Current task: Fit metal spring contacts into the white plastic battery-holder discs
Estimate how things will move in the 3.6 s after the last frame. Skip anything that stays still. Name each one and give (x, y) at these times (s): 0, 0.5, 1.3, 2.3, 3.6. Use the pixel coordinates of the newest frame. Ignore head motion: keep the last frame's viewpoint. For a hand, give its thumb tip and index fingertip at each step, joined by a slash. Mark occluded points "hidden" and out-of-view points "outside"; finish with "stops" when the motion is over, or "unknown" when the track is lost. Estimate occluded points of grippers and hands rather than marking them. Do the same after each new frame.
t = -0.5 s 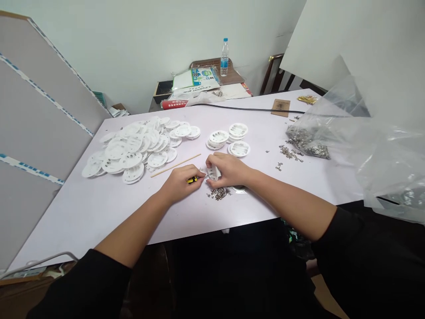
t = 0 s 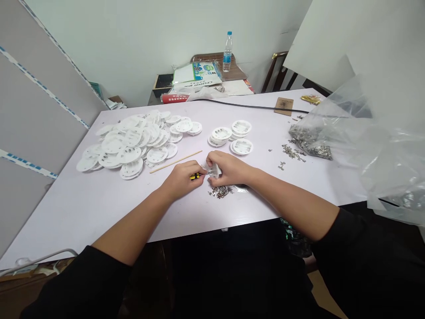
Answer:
yellow and black screwdriver: (197, 176) (197, 176) (199, 175) (198, 170) (181, 168)
left hand: (203, 176)/(206, 175) (203, 177)/(205, 177) (204, 175)/(204, 179) (202, 169)/(201, 170) (200, 170)/(190, 170)
right hand: (211, 180)/(211, 167) (212, 180)/(211, 167) (211, 179)/(211, 168) (210, 177)/(212, 165) (207, 164)/(207, 167)

